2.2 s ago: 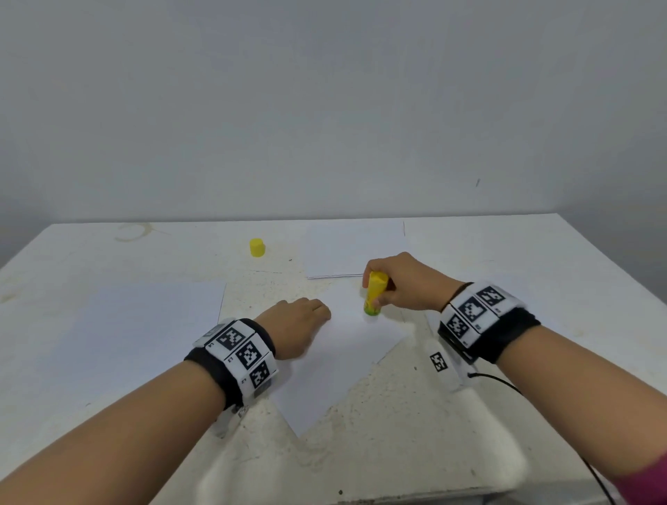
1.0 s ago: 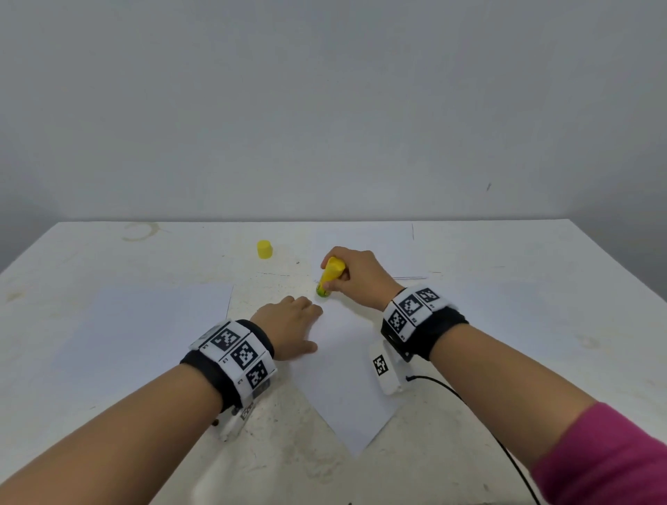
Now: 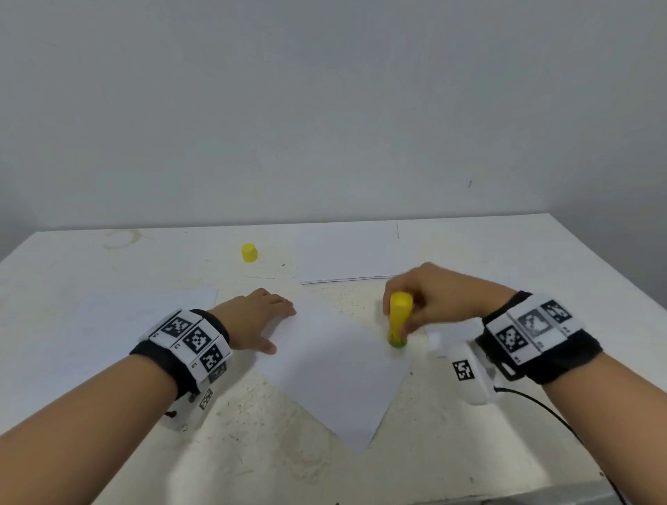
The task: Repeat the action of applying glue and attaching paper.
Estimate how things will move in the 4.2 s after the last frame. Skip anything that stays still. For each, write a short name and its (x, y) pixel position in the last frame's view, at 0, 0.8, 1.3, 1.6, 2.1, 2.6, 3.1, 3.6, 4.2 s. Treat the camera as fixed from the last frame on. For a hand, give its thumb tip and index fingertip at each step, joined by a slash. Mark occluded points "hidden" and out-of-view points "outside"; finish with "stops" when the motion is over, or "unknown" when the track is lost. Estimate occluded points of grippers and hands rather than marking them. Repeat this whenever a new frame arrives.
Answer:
yellow glue stick: (399, 320) (256, 256) stops
white paper sheet: (331, 367) (310, 332) stops
white paper sheet: (469, 325) (469, 325) (469, 325) (469, 325) (478, 302) (476, 298) (356, 310) (350, 320) (351, 322)
left hand: (280, 345)/(299, 305) (285, 372)/(272, 306) (279, 385)/(271, 305) (280, 375)/(268, 306) (280, 370)/(269, 307) (286, 367)/(271, 304) (302, 369)/(275, 303) (296, 367)/(275, 302) (296, 367)/(275, 303)
right hand: (399, 336)/(390, 316) (250, 268)/(257, 253) (254, 271)/(269, 247) (325, 294)/(334, 268) (434, 349)/(455, 295) (459, 294)/(472, 285) (302, 314)/(324, 300) (286, 319)/(305, 311) (289, 325)/(311, 317)

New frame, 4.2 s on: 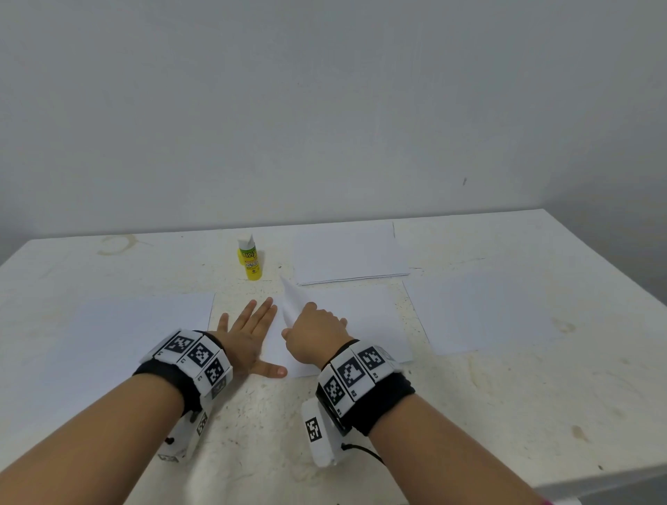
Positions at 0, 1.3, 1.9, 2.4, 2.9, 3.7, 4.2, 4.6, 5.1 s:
white paper sheet: (346, 323) (337, 326) (336, 327) (336, 328) (336, 330) (336, 324) stops
left hand: (293, 369)/(272, 305) (284, 372)/(256, 307) (292, 371)/(257, 307) (282, 378)/(256, 307) (262, 368)/(258, 306) (278, 372)/(259, 298) (276, 355)/(268, 357) (269, 354)/(253, 354) (266, 358)/(259, 355)
right hand: (287, 327)/(308, 318) (277, 342)/(302, 330) (271, 350)/(301, 330) (303, 344)/(302, 332) (280, 369)/(299, 324) (290, 338)/(301, 324) (290, 329)/(302, 325) (279, 347)/(300, 325) (285, 364)/(301, 327)

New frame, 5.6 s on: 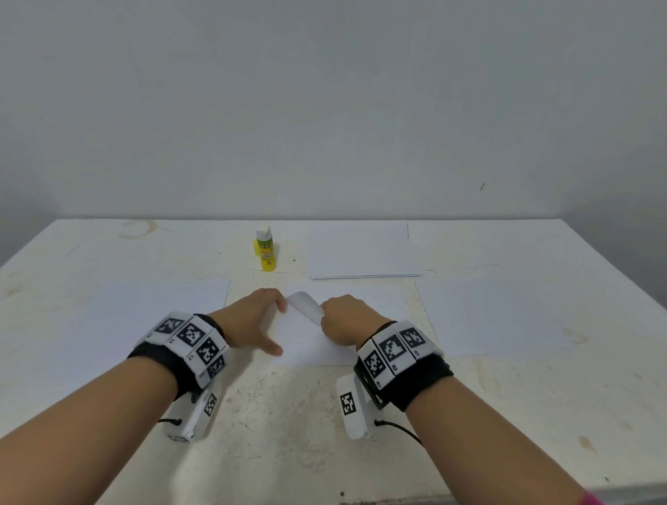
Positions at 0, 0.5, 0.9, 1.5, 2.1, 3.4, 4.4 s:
white paper sheet: (342, 324) (341, 324) (342, 325) (341, 325) (338, 327) (338, 327) (324, 367)
left hand: (282, 350)/(283, 315) (284, 352)/(293, 306) (283, 353)/(287, 305) (277, 355)/(292, 310) (276, 348)/(292, 309) (280, 359)/(284, 297) (301, 352)/(296, 330)
right hand: (333, 317)/(333, 327) (329, 319)/(333, 332) (332, 323)/(332, 332) (305, 358)/(317, 325) (301, 352)/(312, 317) (362, 351)/(372, 285) (327, 349)/(338, 308)

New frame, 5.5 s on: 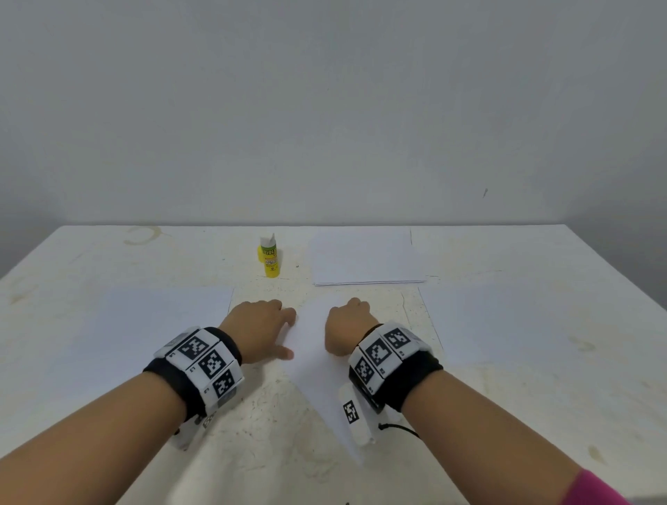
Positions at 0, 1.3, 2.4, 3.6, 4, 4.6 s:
white paper sheet: (336, 375) (332, 376) (336, 372) (338, 340) (347, 291) (363, 253)
left hand: (296, 352)/(293, 320) (319, 343)/(320, 324) (300, 356)/(303, 314) (301, 380)/(282, 299) (308, 360)/(279, 298) (308, 367)/(281, 297)
right hand: (339, 332)/(343, 320) (354, 332)/(356, 320) (349, 334)/(341, 322) (371, 337)/(375, 290) (398, 287)/(383, 273) (406, 255)/(392, 250)

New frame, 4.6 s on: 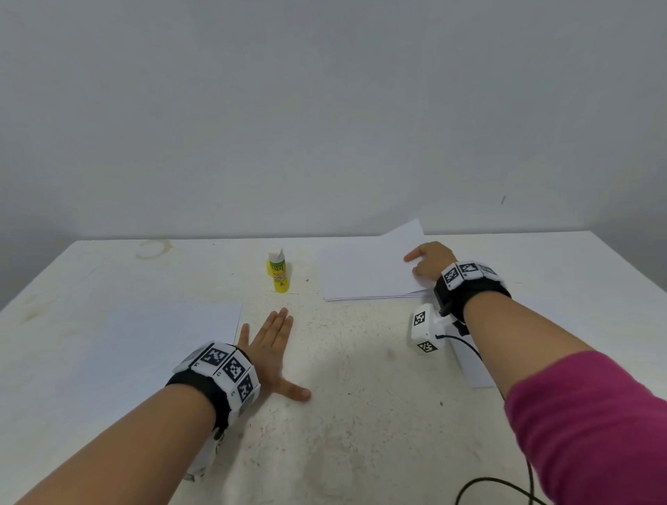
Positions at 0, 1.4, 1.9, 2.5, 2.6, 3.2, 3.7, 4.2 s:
white paper sheet: (159, 346) (159, 346) (157, 354) (158, 346) (162, 342) (315, 373) stops
left hand: (318, 394)/(290, 313) (312, 396)/(283, 317) (240, 365)/(202, 304) (195, 343)/(188, 335) (196, 332)/(192, 330) (373, 366)/(334, 356) (320, 398)/(338, 342) (320, 393)/(320, 332)
right hand: (420, 267)/(405, 262) (410, 404)/(452, 321) (410, 410)/(454, 322) (410, 409)/(452, 322) (410, 411)/(451, 322) (405, 385)/(452, 320) (385, 282)/(411, 294) (282, 278)/(289, 256)

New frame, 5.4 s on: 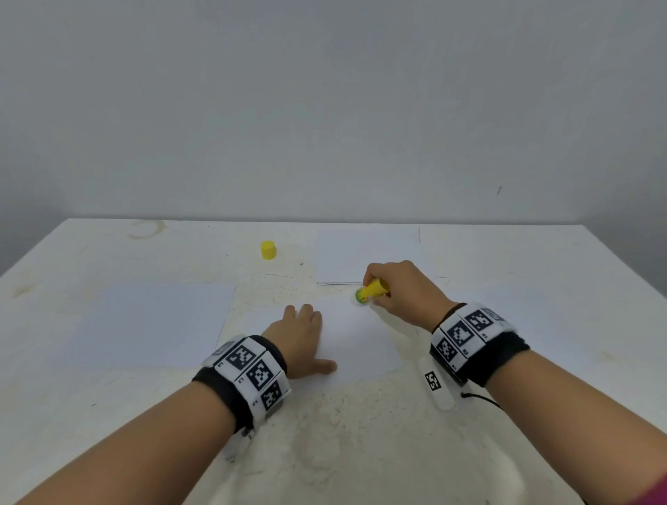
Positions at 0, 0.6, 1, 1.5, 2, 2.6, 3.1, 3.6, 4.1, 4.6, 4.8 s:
yellow glue stick: (371, 291) (407, 334) (396, 292) (344, 277) (360, 300) (418, 313) (388, 282) (391, 326) (406, 283) (358, 277) (336, 280)
white paper sheet: (321, 344) (319, 357) (327, 366) (343, 360) (350, 357) (342, 359) (323, 364) (325, 364) (317, 382) (346, 376) (347, 375)
left hand: (337, 364)/(315, 318) (300, 334)/(335, 313) (327, 382)/(338, 327) (333, 365)/(324, 326) (331, 368)/(326, 325) (326, 373)/(335, 324) (324, 369)/(349, 327) (322, 369)/(348, 328) (338, 379)/(326, 327) (323, 370)/(327, 327) (331, 369)/(318, 321)
right hand: (371, 294)/(366, 286) (405, 346)/(393, 329) (395, 290)/(401, 285) (342, 286)/(343, 267) (359, 307)/(353, 289) (415, 320)/(420, 306) (384, 282)/(390, 275) (387, 331)/(391, 319) (403, 281)/(409, 277) (355, 277)/(360, 267) (333, 285)/(336, 271)

